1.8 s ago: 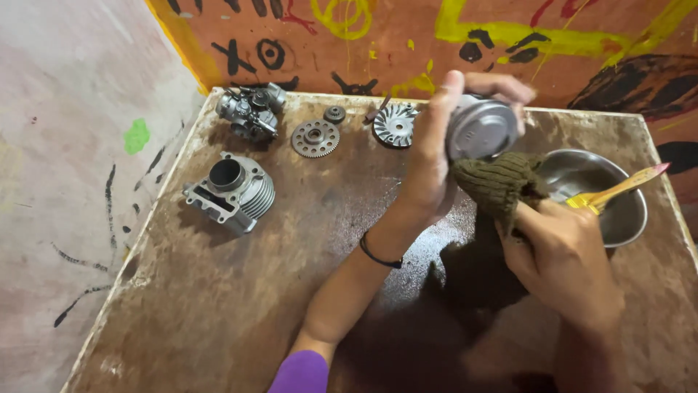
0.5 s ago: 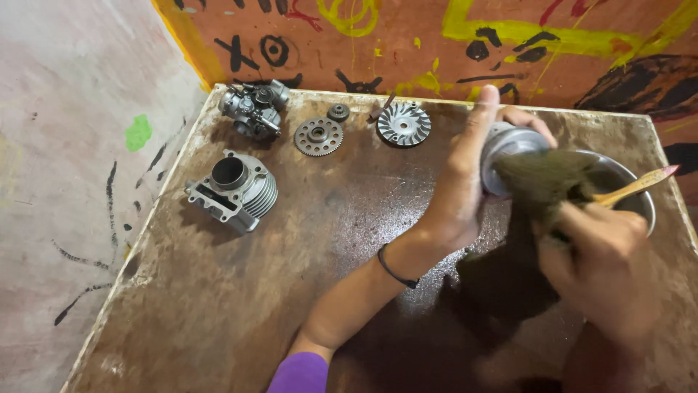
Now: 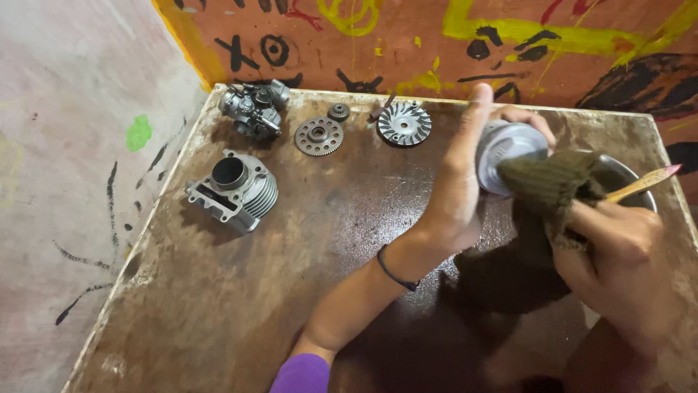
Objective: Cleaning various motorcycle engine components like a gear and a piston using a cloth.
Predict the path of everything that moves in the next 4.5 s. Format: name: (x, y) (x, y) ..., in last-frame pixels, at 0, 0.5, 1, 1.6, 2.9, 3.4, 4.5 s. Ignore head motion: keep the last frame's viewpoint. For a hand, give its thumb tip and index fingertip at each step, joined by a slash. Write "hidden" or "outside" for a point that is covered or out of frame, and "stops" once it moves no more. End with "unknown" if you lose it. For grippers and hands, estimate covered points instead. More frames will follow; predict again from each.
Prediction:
silver metal piston: (508, 151) (497, 153) (491, 157) (501, 157) (502, 159) (495, 163) (498, 167)
dark olive knitted cloth: (540, 205) (537, 215) (560, 208) (515, 219) (532, 212) (526, 216) (546, 204)
left hand: (477, 94)/(531, 144) (455, 94)/(525, 147) (433, 98)/(515, 148) (440, 104)/(521, 149) (446, 110)/(522, 155) (437, 112)/(517, 149) (438, 116)/(519, 155)
right hand: (565, 229)/(565, 218) (564, 245)/(557, 223) (565, 223)/(568, 213) (523, 232)/(520, 206) (534, 226)/(538, 214) (531, 226)/(538, 214) (545, 214)/(564, 185)

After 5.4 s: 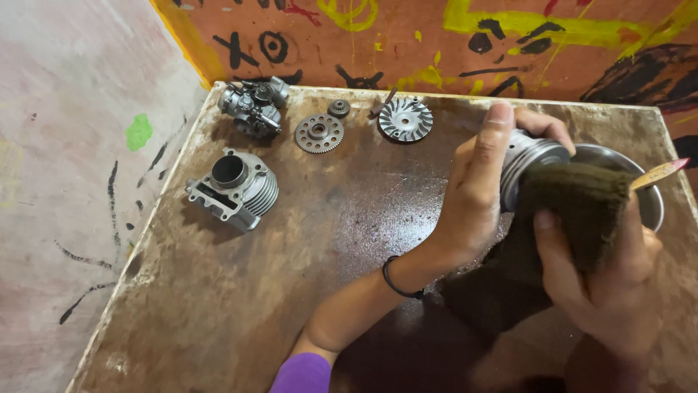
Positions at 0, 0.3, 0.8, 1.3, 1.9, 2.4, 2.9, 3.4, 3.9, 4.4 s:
silver metal piston: (526, 160) (529, 161) (520, 157) (525, 163) (522, 159) (528, 165) (516, 167) (526, 165) (522, 166) (508, 176)
left hand: (495, 111)/(555, 158) (495, 119)/(552, 164) (482, 112)/(547, 160) (482, 115)/(545, 159) (484, 113)/(549, 160) (482, 117)/(548, 166) (483, 114)/(552, 162) (481, 117)/(553, 166) (483, 118)/(553, 168) (477, 115)/(540, 160)
right hand: (542, 218)/(568, 181) (544, 217)/(570, 177) (545, 214)/(581, 174) (540, 216)/(555, 187) (545, 211)/(568, 174) (549, 218)/(562, 184) (552, 215)/(567, 179) (550, 221)/(559, 191) (541, 225)/(570, 187) (554, 217)/(561, 198)

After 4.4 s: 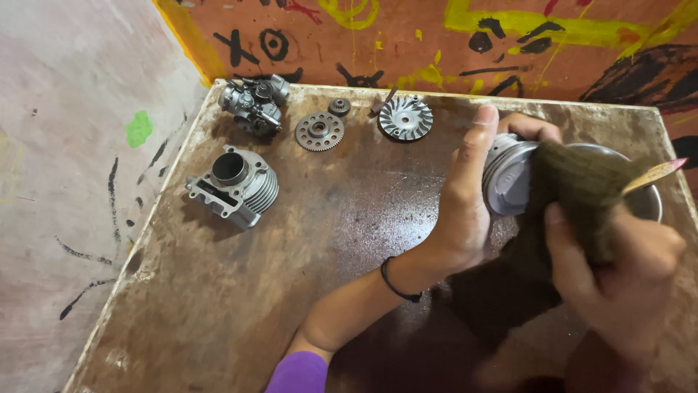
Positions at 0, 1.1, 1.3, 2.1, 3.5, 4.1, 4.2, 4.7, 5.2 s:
silver metal piston: (510, 175) (520, 169) (509, 172) (488, 155) (492, 164) (495, 166) (493, 164) (497, 162) (500, 162)
dark olive knitted cloth: (556, 196) (531, 229) (544, 211) (526, 210) (550, 204) (548, 212) (544, 215) (522, 217) (519, 217)
left hand: (480, 113)/(543, 159) (479, 120)/(539, 171) (480, 107)/(550, 163) (446, 107)/(509, 152) (447, 110)/(516, 150) (447, 113)/(515, 159) (448, 113)/(513, 162) (455, 116)/(516, 164) (454, 116)/(517, 164)
right hand: (556, 216)/(563, 197) (545, 258)/(554, 253) (548, 234)/(561, 244) (525, 239)/(534, 240) (550, 218)/(556, 192) (548, 230)/(555, 196) (545, 234)/(552, 200) (535, 248)/(535, 233) (522, 243)/(533, 237)

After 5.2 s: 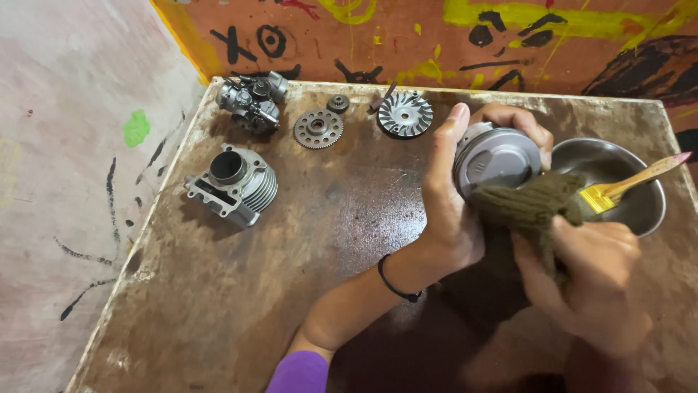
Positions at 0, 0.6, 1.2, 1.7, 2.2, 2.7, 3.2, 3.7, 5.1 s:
dark olive knitted cloth: (519, 214) (519, 216) (518, 213) (541, 213) (530, 211) (535, 207) (530, 212) (530, 211) (534, 216)
right hand: (522, 240)/(533, 234) (514, 231)/(533, 231) (519, 232)/(525, 224) (555, 219)/(547, 194) (544, 221)/(538, 201) (542, 223)/(537, 200) (539, 227)/(536, 209) (539, 222)/(537, 201) (530, 232)/(533, 209)

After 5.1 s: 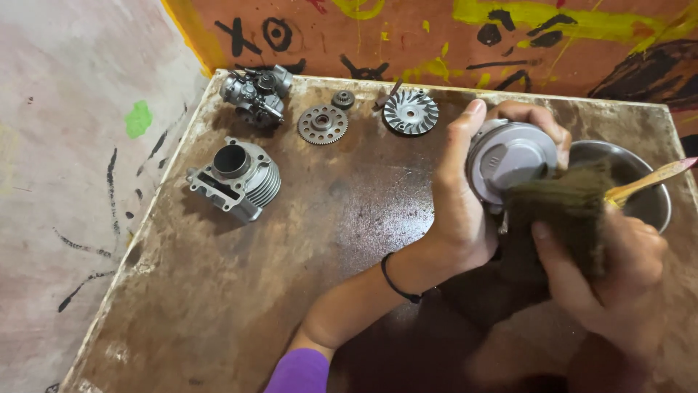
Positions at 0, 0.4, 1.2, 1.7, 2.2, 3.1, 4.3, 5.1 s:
dark olive knitted cloth: (543, 215) (536, 221) (553, 210) (558, 204) (534, 220) (550, 211) (534, 215) (548, 211)
left hand: (472, 109)/(536, 168) (470, 114)/(536, 164) (475, 110)/(545, 168) (481, 107)/(558, 166) (467, 115)/(541, 171) (470, 117)/(550, 172) (456, 106)/(536, 165) (438, 100)/(531, 155)
right hand: (538, 231)/(542, 209) (534, 238)/(540, 220) (547, 231)/(550, 194) (569, 218)/(568, 189) (554, 234)/(553, 223) (562, 226)/(565, 220) (539, 233)/(540, 209) (560, 223)/(557, 196)

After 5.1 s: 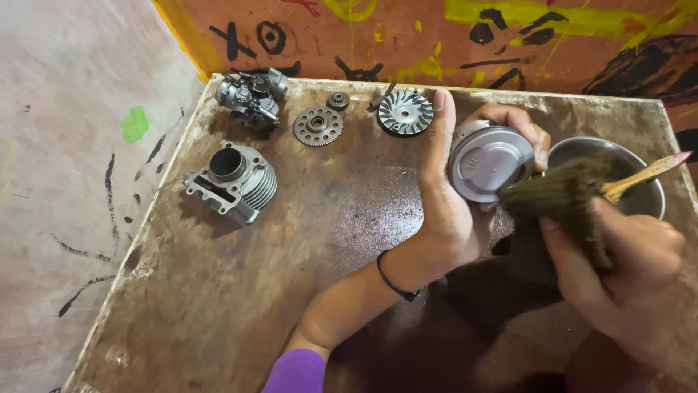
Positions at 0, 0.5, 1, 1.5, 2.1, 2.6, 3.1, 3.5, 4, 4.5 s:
silver metal piston: (491, 163) (487, 162) (499, 148) (490, 148) (498, 153) (505, 152) (499, 152) stops
left hand: (427, 101)/(520, 154) (427, 103)/(518, 154) (441, 99)/(512, 143) (432, 102)/(502, 133) (444, 107)/(517, 146) (445, 103)/(520, 155) (442, 103)/(518, 149) (441, 104)/(518, 152) (434, 106)/(514, 153) (434, 107)/(511, 154)
right hand: (552, 221)/(549, 194) (544, 216)/(551, 184) (518, 222)/(542, 183) (544, 229)/(545, 205) (553, 250)/(549, 222) (551, 256)/(548, 220) (562, 243)/(558, 215) (557, 225)/(555, 205) (557, 223)/(560, 207) (547, 230)/(556, 210)

